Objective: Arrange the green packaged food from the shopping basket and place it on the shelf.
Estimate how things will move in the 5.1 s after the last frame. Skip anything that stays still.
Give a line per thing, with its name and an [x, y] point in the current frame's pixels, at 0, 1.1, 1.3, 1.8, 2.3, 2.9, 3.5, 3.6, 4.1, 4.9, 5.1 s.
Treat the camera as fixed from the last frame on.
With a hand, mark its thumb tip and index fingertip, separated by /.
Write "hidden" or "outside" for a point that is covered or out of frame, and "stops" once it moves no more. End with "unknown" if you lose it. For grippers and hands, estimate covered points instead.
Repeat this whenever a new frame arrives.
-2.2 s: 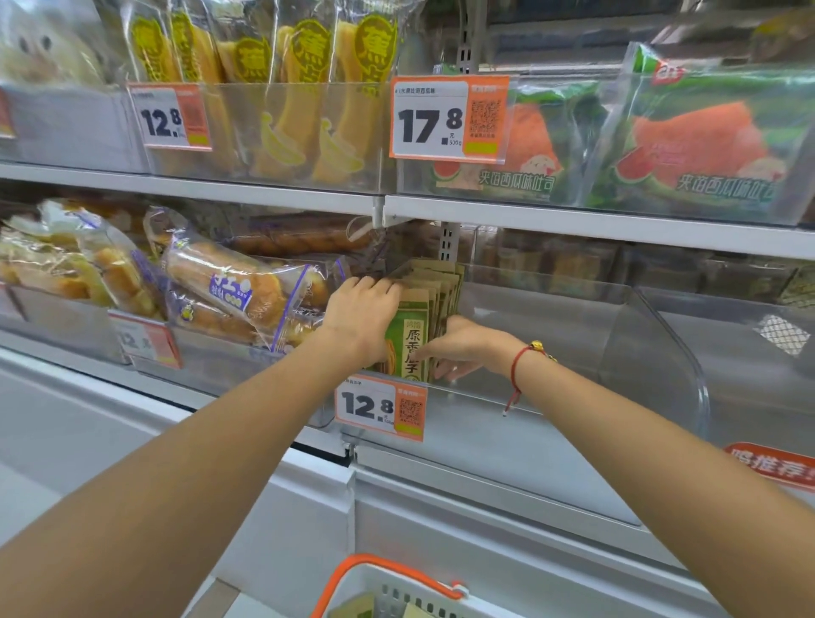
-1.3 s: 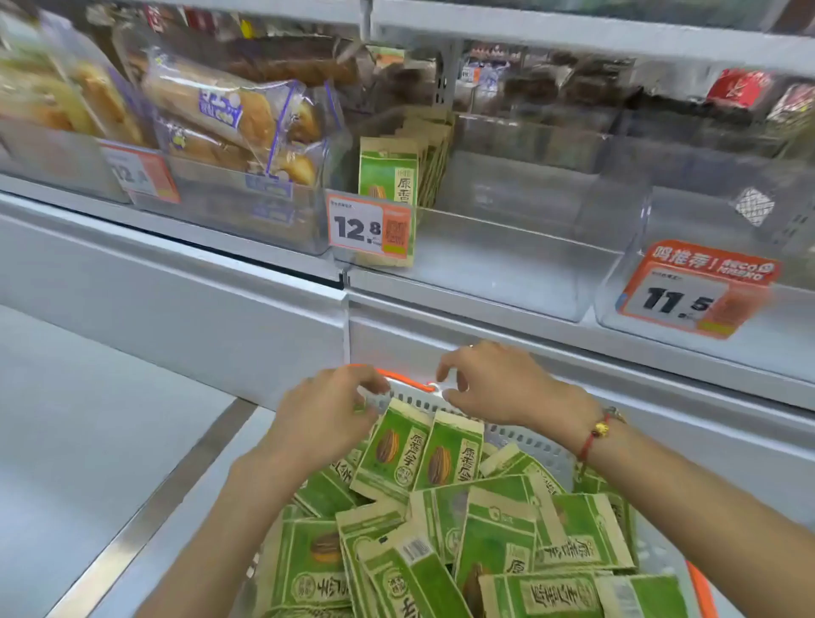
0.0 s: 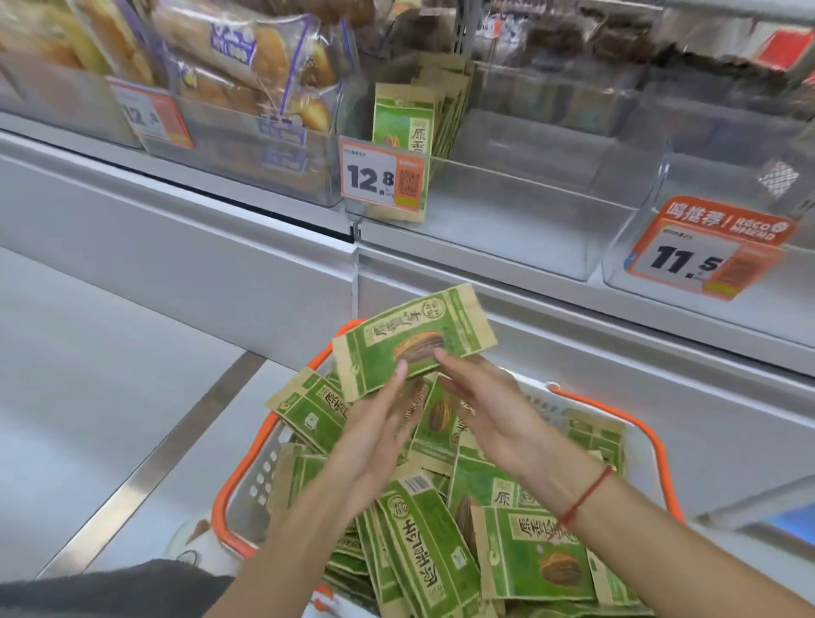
green sunflower seed packet: [414, 339] [368, 438] [371, 432] [370, 424] [377, 397] [357, 188] hidden hidden hidden hidden hidden
green sunflower seed packet: [484, 491] [484, 491] [484, 491] [473, 508] [494, 430] [413, 238] [398, 82] [394, 87] [415, 125] [403, 129] [403, 97]
left hand: [416, 369]/[418, 365] [364, 396]/[390, 411] [369, 374]/[398, 393] [354, 382]/[379, 407] [371, 374]/[369, 353] [397, 200]/[400, 187] [392, 89]/[390, 31] [389, 103]/[387, 50] [396, 121]/[379, 41] [374, 100]/[373, 59] [392, 78]/[381, 13]
right hand: [431, 355]/[430, 351] [409, 385]/[385, 353] [425, 434]/[360, 438] [473, 494]/[485, 452] [479, 368]/[476, 365] [412, 174]/[448, 140] [399, 104]/[431, 1] [384, 104]/[409, 41] [388, 89]/[408, 118] [414, 113]/[426, 115] [418, 93]/[429, 96]

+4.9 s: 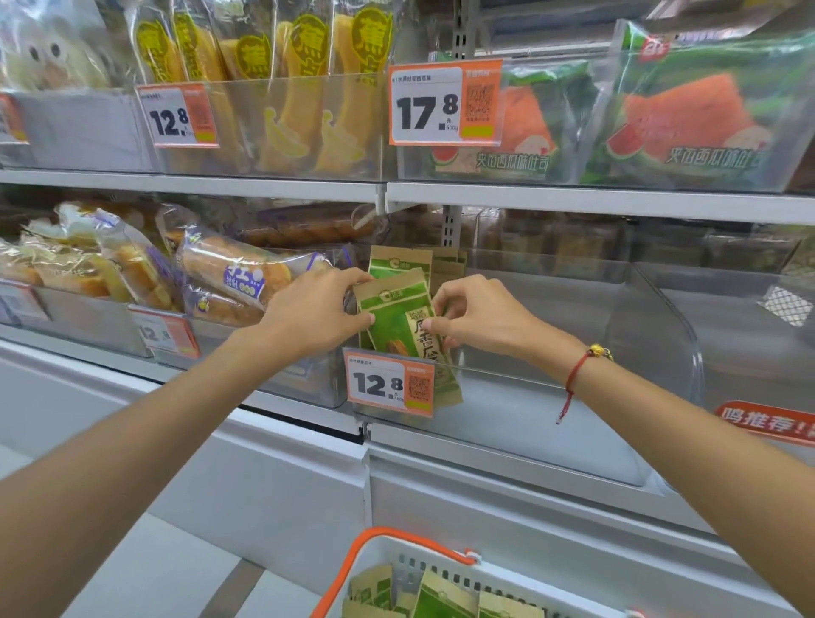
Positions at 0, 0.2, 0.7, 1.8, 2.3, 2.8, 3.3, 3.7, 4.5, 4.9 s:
green sunflower seed packet: [407, 338] [405, 314] [384, 332] [389, 333] stops
left hand: [377, 313]/[373, 275] [393, 298]/[378, 245] [371, 325]/[365, 300] [399, 337]/[411, 259] [369, 329]/[393, 281] [395, 409]/[406, 363] outside outside outside outside
right hand: [418, 323]/[429, 323] [420, 306]/[431, 309] [422, 326]/[415, 327] [448, 278]/[436, 300] [408, 333]/[400, 345] [473, 491]/[438, 440] outside outside outside [476, 578]/[474, 580]

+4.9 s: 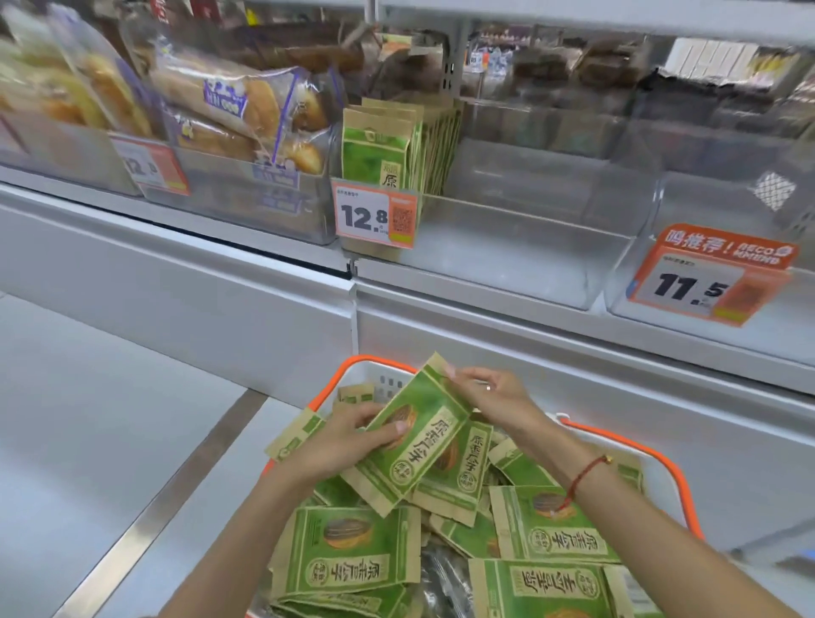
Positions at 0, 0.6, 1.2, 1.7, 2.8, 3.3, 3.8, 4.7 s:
green sunflower seed packet: [410, 436] [371, 428] [371, 450] [330, 429] hidden hidden hidden hidden
green sunflower seed packet: [458, 469] [450, 484] [407, 409] [313, 404] [336, 431] [396, 489] hidden hidden
green sunflower seed packet: [407, 440] [407, 440] [404, 442] [402, 443] [441, 453] [427, 422] [429, 366] [472, 101]
left hand: [407, 422]/[413, 419] [363, 407]/[370, 395] [362, 396]/[380, 402] [307, 368]/[324, 405] [323, 392]/[346, 423] [385, 409]/[412, 421] [418, 347]/[408, 324] [404, 136]/[406, 105]
right hand: [440, 373]/[438, 379] [437, 492]/[480, 491] [420, 393]/[430, 374] [408, 412]/[431, 428] [409, 484]/[445, 406] [433, 408]/[436, 390] [428, 363]/[454, 302] [483, 161]/[501, 101]

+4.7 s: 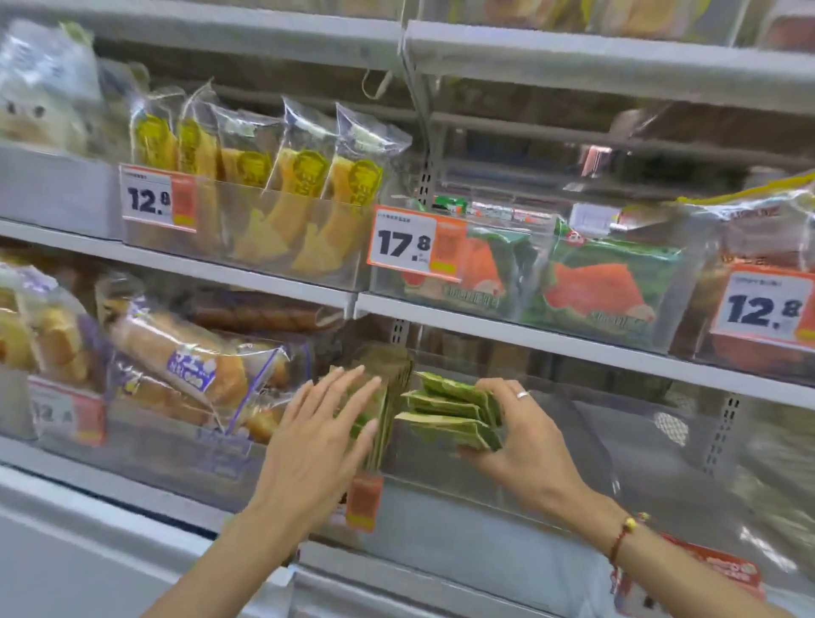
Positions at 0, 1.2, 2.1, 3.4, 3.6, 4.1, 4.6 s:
green sunflower seed packet: [448, 418] [425, 400] [429, 399] [420, 414] [405, 465] stops
left hand: [374, 420]/[375, 383] [379, 430]/[374, 389] [383, 425]/[370, 380] [381, 436]/[365, 383] [380, 447]/[370, 387] outside outside
right hand: [450, 446]/[464, 393] [430, 399]/[442, 393] [447, 393]/[452, 389] [427, 422]/[442, 409] [448, 425]/[451, 414] outside outside

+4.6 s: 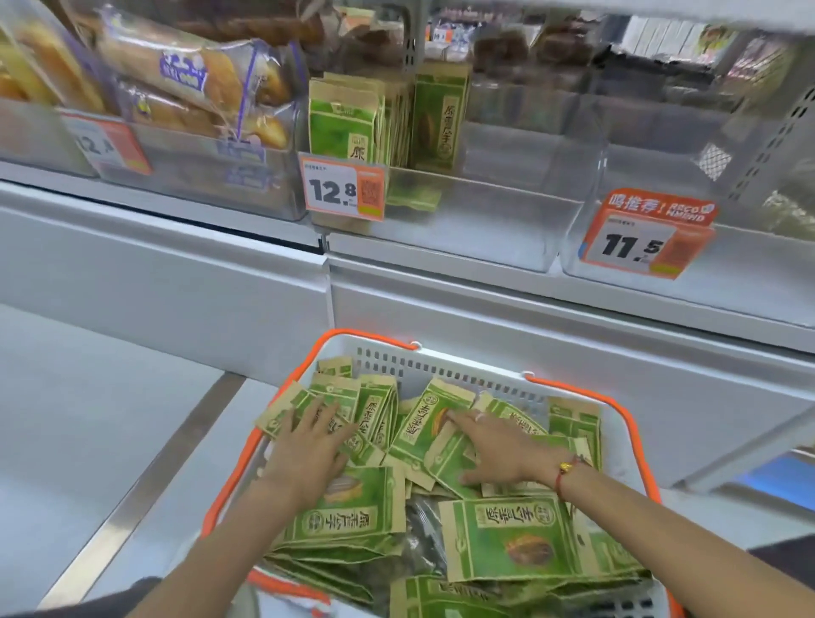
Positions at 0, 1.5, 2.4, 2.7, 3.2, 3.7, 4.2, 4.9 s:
bunch of green seed packets: [446, 443] [458, 473] [417, 171] [430, 108] [420, 167] [427, 164] [446, 147] [435, 151]
left hand: [350, 444]/[361, 411] [432, 415]/[443, 440] [427, 198]/[401, 144] [419, 119]/[421, 50] [425, 132]/[425, 106] [430, 138]/[430, 103] [450, 120]/[452, 74] [422, 103]/[425, 99]
right hand: [450, 477]/[442, 407] [463, 457]/[458, 430] [417, 204]/[441, 132] [431, 136]/[441, 76] [470, 154]/[457, 155] [444, 158]/[449, 157] [441, 170]/[442, 148] [426, 161]/[434, 139]

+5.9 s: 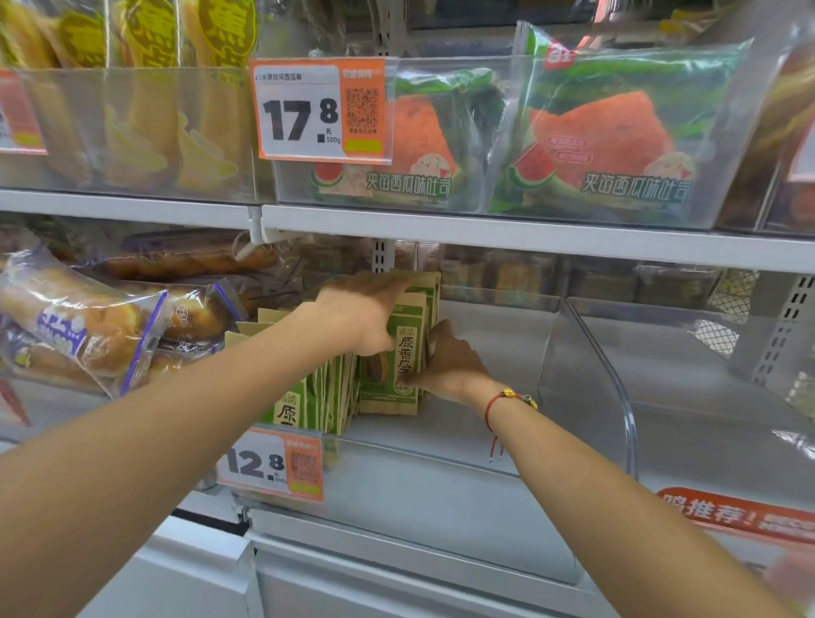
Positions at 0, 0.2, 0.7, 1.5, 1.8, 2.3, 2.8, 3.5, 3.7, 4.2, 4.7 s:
bunch of green seed packets: [395, 357] [395, 355] [396, 359] [371, 473] stops
left hand: [400, 336]/[410, 274] [385, 359]/[412, 295] [372, 334]/[398, 286] outside outside outside outside outside outside outside outside
right hand: [396, 382]/[422, 338] [395, 381]/[417, 348] [398, 387]/[422, 348] outside outside outside outside outside outside outside outside

